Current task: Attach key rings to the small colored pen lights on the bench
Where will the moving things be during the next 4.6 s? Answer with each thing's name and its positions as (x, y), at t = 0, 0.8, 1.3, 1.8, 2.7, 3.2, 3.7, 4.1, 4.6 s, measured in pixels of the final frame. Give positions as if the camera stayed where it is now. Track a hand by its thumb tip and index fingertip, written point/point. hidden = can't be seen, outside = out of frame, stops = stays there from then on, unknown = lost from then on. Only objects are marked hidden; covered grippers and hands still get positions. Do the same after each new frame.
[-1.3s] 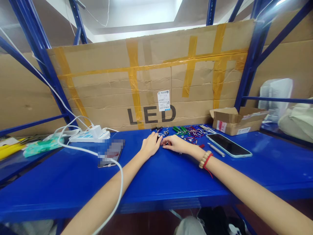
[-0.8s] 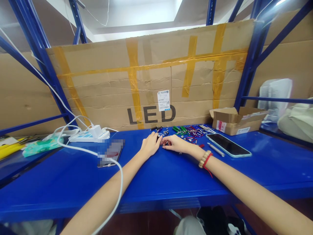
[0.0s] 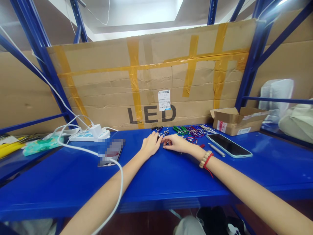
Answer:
right hand: (165, 147)/(161, 145) (166, 147)/(162, 147) (167, 145)/(161, 143) (162, 137)/(160, 134) (163, 142)/(168, 141) (167, 148)/(168, 148) (168, 148)/(164, 147) stops

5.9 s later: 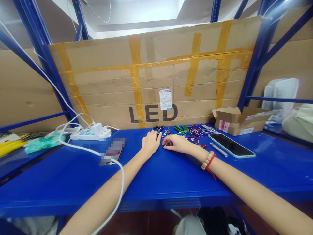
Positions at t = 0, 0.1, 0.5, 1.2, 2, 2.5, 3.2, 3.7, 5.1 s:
right hand: (166, 147)/(164, 146) (166, 147)/(164, 146) (167, 145)/(164, 145) (170, 136)/(167, 134) (172, 126)/(173, 125) (177, 124)/(173, 120) (173, 127)/(171, 123) (168, 131)/(168, 129) (168, 133)/(164, 128)

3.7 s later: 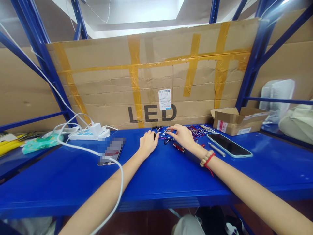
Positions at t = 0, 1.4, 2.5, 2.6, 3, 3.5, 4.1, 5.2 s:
black pen light: (155, 136) (157, 137) (157, 137) (157, 137) (161, 140) (159, 137) (151, 133) (153, 135)
left hand: (158, 133)/(155, 137) (161, 135)/(158, 137) (161, 135)/(158, 138) (161, 135)/(158, 138) (166, 139)/(164, 141) (162, 136)/(160, 137) (152, 132)/(151, 135) (157, 132)/(153, 141)
right hand: (167, 131)/(167, 130) (167, 133)/(163, 128) (165, 134)/(163, 131) (165, 134)/(163, 132) (166, 134)/(163, 132) (166, 132)/(163, 131) (173, 127)/(171, 126) (170, 130)/(168, 130)

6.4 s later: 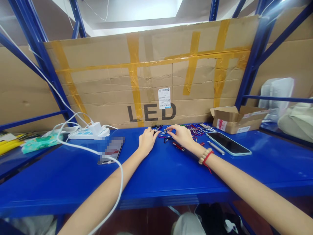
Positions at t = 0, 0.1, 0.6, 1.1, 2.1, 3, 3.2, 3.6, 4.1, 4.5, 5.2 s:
black pen light: (154, 133) (155, 133) (155, 135) (157, 135) (161, 135) (159, 134) (160, 135) (160, 137) (161, 137) (162, 137) (161, 135)
left hand: (159, 131)/(155, 134) (159, 131)/(156, 134) (160, 133)/(157, 135) (161, 134)/(158, 137) (163, 135)/(163, 136) (161, 135)/(161, 135) (160, 135)/(161, 136) (163, 138)/(161, 139) (163, 139)/(161, 138) (164, 140)/(162, 138) (163, 137)/(160, 135)
right hand: (169, 131)/(167, 130) (169, 131)/(167, 130) (169, 132)/(166, 130) (167, 134)/(164, 132) (169, 126)/(165, 125) (164, 130)/(162, 130) (164, 131)/(161, 131) (163, 133)/(162, 133) (164, 134)/(166, 137) (160, 137)/(168, 140) (165, 127)/(164, 134)

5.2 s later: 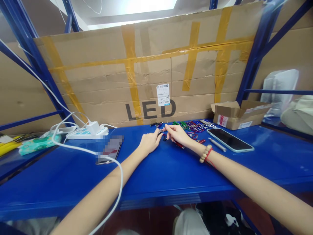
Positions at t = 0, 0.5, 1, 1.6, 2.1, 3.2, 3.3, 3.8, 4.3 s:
black pen light: (160, 133) (156, 134) (155, 133) (155, 131) hidden (151, 129) (152, 129) (153, 130) (154, 133)
left hand: (162, 135)/(159, 133) (158, 133)/(155, 137) (157, 132)/(154, 136) (157, 130)/(154, 131) (161, 130)/(162, 130) (153, 129)/(153, 129) (154, 129)/(153, 130) (155, 130)/(154, 130) (157, 131)/(157, 135)
right hand: (164, 125)/(163, 132) (165, 136)/(166, 135) (166, 139)/(165, 140) (166, 139)/(165, 140) (166, 139)/(166, 140) (166, 122)/(166, 121) (164, 121)/(164, 121) (165, 124)/(164, 122) (161, 127)/(160, 125)

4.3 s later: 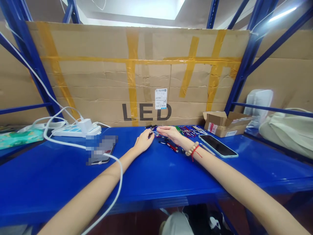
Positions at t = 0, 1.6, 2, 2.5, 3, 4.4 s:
black pen light: (150, 135) (157, 144) (157, 145) (155, 140) hidden (148, 132)
left hand: (153, 134)/(152, 137) (158, 144)/(158, 149) (155, 145)/(156, 148) (157, 140)/(157, 146) unknown
right hand: (157, 130)/(156, 128) (160, 142)/(162, 145) (159, 144)/(163, 151) (159, 136)/(161, 144) (163, 143)/(162, 142) (162, 129)/(162, 133)

